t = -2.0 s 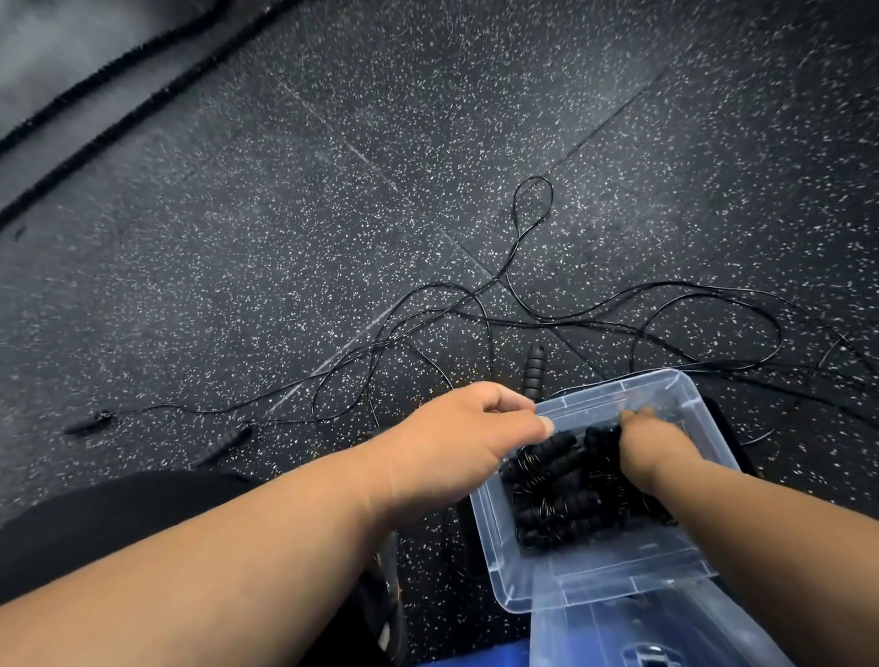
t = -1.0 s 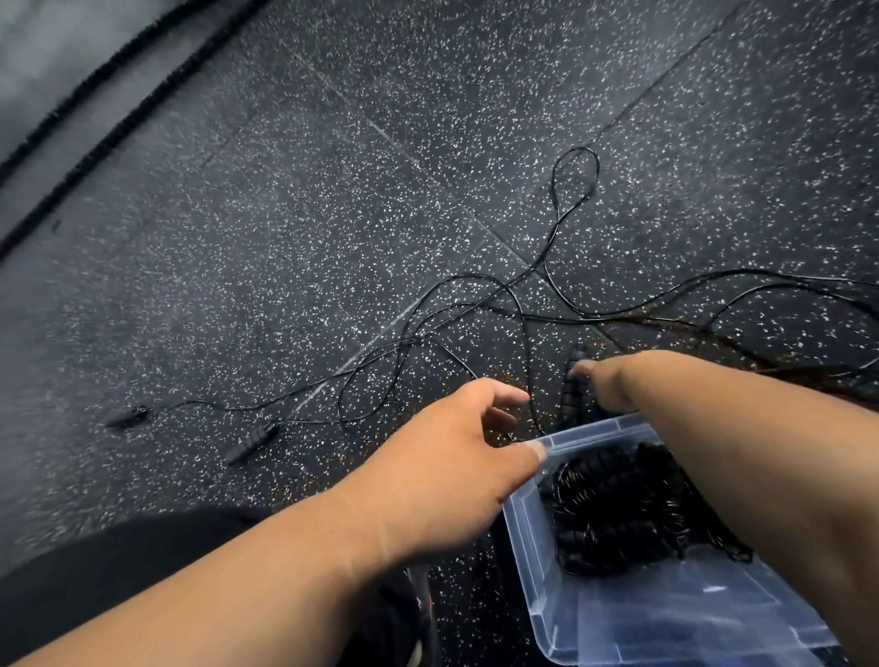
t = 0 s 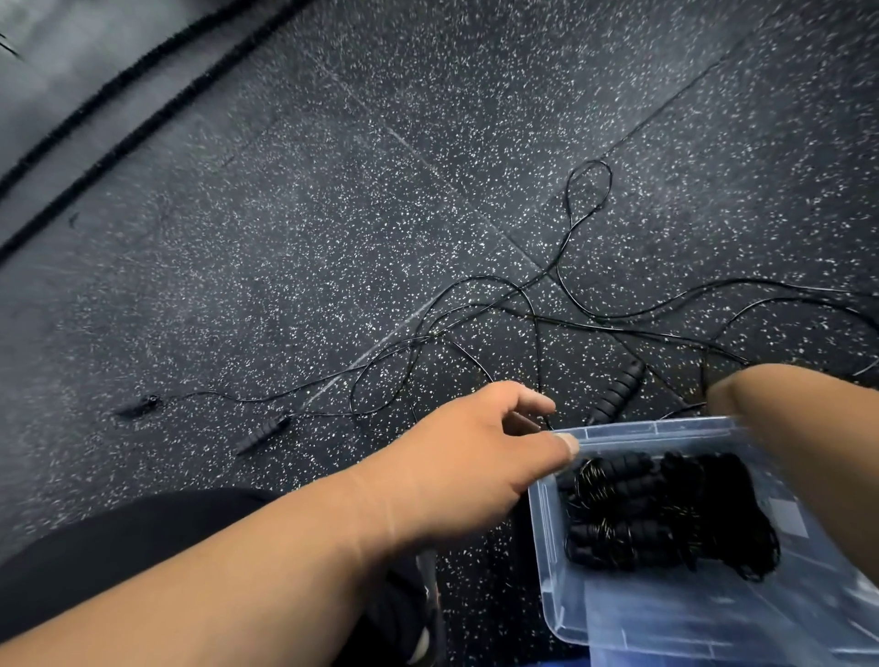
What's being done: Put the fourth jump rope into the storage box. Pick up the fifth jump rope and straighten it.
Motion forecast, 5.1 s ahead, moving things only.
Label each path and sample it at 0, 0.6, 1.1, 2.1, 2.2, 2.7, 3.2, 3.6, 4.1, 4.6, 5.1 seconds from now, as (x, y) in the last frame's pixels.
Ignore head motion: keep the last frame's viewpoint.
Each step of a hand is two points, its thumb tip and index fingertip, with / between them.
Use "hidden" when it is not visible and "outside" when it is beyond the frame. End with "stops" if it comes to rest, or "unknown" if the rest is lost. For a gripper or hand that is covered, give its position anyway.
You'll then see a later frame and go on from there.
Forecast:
clear plastic storage box: (694, 543) (717, 539) (729, 549) outside stops
black jump rope with foam handles: (707, 355) (720, 353) (694, 341) hidden hidden hidden hidden hidden hidden hidden hidden
left hand: (578, 436)/(566, 403) (612, 436)/(599, 409) (623, 426)/(600, 387) (332, 331)/(450, 482) (198, 309)/(343, 463) outside unknown
right hand: (705, 405)/(706, 398) (714, 412)/(694, 403) (643, 349)/(650, 347) outside/(449, 544) outside unknown

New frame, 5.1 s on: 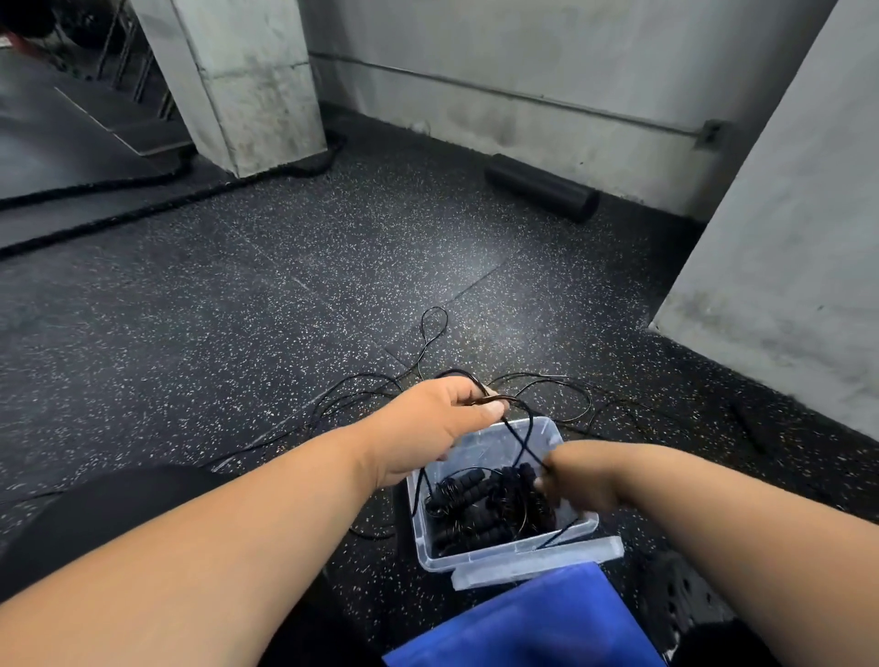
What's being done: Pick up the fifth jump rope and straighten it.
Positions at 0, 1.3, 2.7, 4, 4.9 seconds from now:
black jump rope with foam handles: (501, 410) (484, 333) (486, 394) (435, 468) (469, 444)
left hand: (502, 408)/(497, 415) (435, 198)/(465, 204) (516, 478)/(507, 477) (287, 280)/(326, 286) (491, 451)/(488, 452)
right hand: (547, 491)/(555, 503) (422, 434)/(416, 436) (488, 283)/(480, 325) (422, 455)/(407, 479) (476, 357)/(442, 367)

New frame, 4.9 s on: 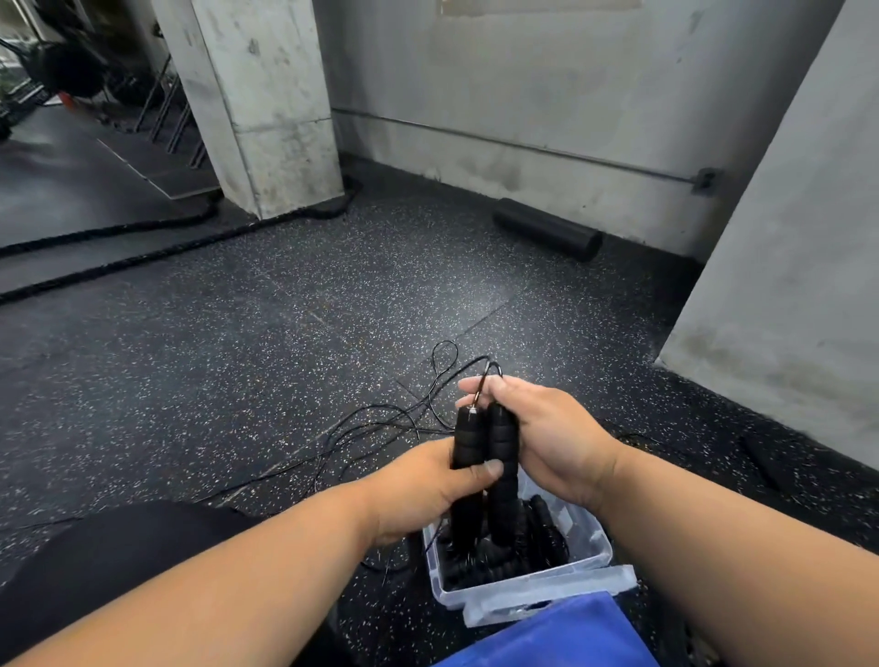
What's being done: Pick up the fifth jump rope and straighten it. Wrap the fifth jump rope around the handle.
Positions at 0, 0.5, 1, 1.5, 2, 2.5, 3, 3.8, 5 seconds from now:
black jump rope with foam handles: (485, 461) (492, 460) (456, 429) (457, 430) (464, 443) (422, 338) (426, 395) (480, 436) (476, 441)
left hand: (505, 467)/(501, 470) (510, 471)/(510, 467) (478, 435)/(481, 418) (478, 434)/(484, 432) (477, 490)/(456, 459) (469, 385)/(459, 363) (434, 457)/(410, 419) (472, 515)/(461, 451) (466, 526)/(468, 450)
right hand: (490, 381)/(460, 389) (497, 381)/(463, 389) (503, 404)/(463, 401) (444, 483)/(450, 493) (505, 420)/(496, 421) (403, 525)/(393, 500) (476, 426)/(510, 424) (491, 459)/(485, 471) (471, 433)/(489, 447)

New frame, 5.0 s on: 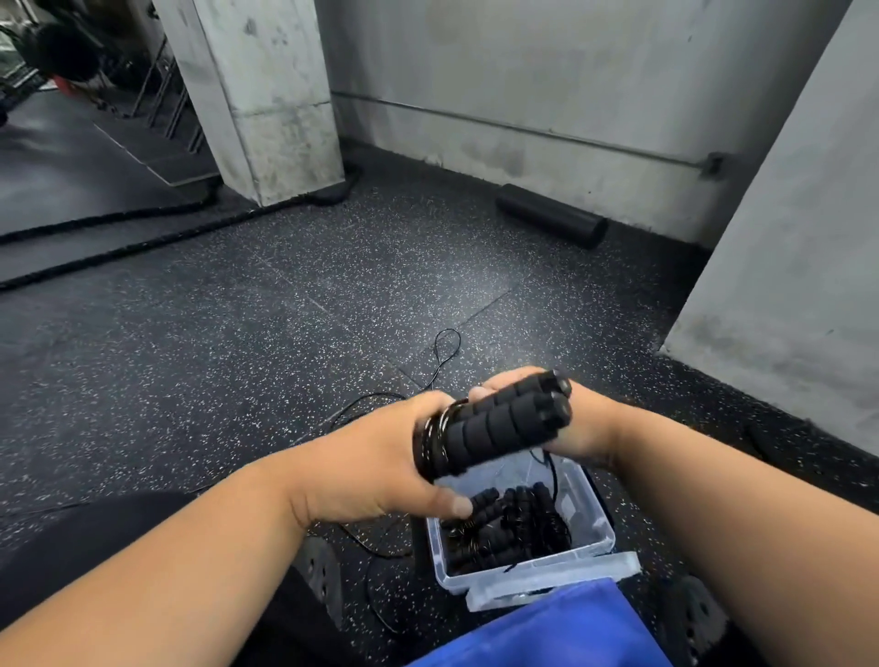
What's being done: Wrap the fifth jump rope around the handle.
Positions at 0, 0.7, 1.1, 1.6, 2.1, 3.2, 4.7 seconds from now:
black jump rope with foam handles: (481, 429) (428, 442) (449, 398) (406, 364) (412, 470) (318, 334) (450, 429)
left hand: (471, 515)/(473, 438) (421, 476)/(434, 431) (458, 483)/(468, 406) (437, 410)/(419, 366) (394, 523)/(410, 464) (347, 364)/(305, 324) (446, 513)/(472, 414)
right hand: (476, 421)/(494, 435) (437, 450)/(463, 434) (473, 398)/(491, 431) (451, 420)/(457, 439) (436, 471)/(444, 460) (420, 516)/(404, 463) (467, 410)/(484, 426)

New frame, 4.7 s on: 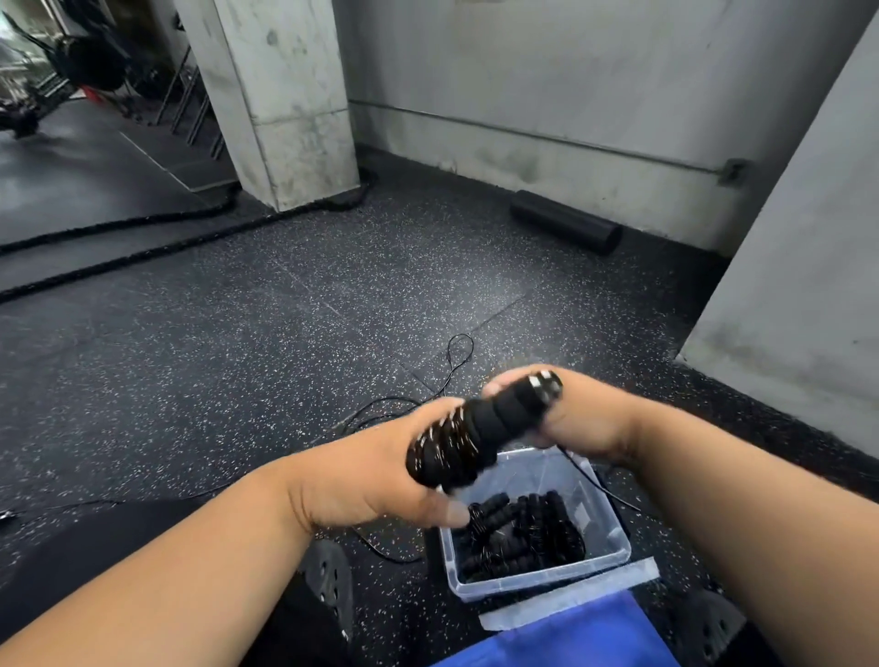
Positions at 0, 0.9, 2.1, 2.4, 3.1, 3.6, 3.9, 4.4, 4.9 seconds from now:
black jump rope with foam handles: (470, 433) (479, 508) (425, 371) (428, 366) (432, 371) (447, 378) (452, 383) (423, 370) (411, 367)
left hand: (466, 517)/(492, 419) (456, 568)/(499, 473) (459, 390)/(444, 369) (452, 383)/(449, 373) (455, 382)/(460, 383) (472, 383)/(476, 385) (480, 391)/(474, 395) (454, 376)/(445, 376) (446, 372)/(427, 367)
right hand: (487, 415)/(503, 431) (505, 504)/(530, 468) (484, 430)/(513, 446) (486, 387)/(510, 415) (511, 377)/(493, 391) (512, 354)/(499, 391) (509, 350)/(505, 391) (473, 395)/(507, 368) (449, 442)/(447, 438)

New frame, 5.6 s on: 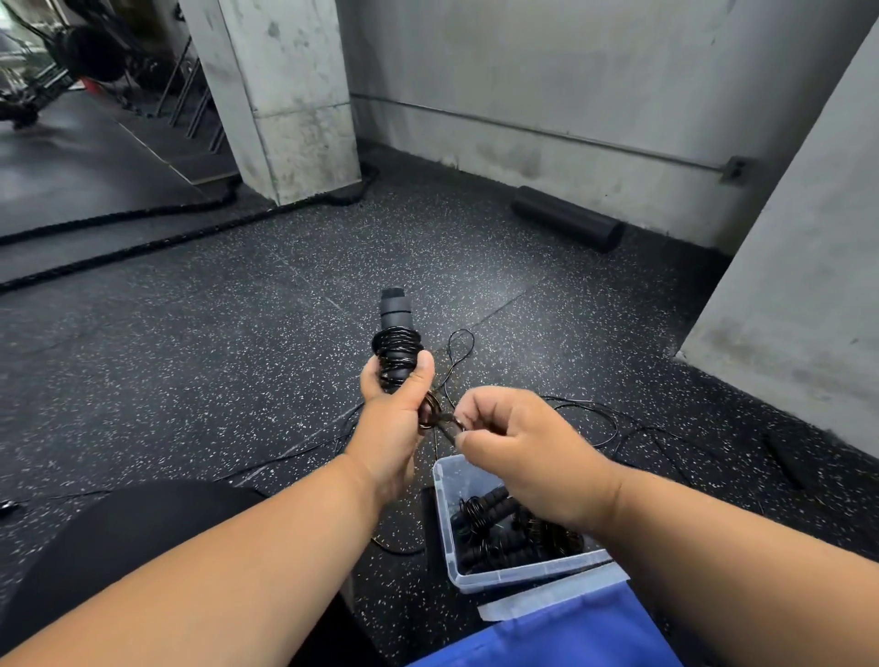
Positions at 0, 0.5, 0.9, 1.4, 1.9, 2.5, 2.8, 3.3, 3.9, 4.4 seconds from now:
black jump rope with foam handles: (398, 355) (460, 364) (476, 392) (468, 403) (476, 412) (474, 415) (475, 422) (476, 423) (473, 420) (481, 410)
left hand: (435, 351)/(407, 345) (479, 377)/(479, 378) (504, 421)/(502, 400) (496, 435)/(519, 431) (504, 451)/(527, 457) (498, 441)/(529, 444) (502, 449)/(532, 461) (495, 437)/(529, 443) (497, 435)/(523, 441) (500, 402)/(522, 433)
right hand: (460, 442)/(468, 451) (513, 342)/(520, 344) (499, 369)/(497, 370) (496, 402)/(496, 393) (491, 417)/(498, 398) (499, 411)/(493, 400) (494, 427)/(499, 411) (492, 424)/(497, 410) (493, 413)/(498, 409) (510, 396)/(534, 396)

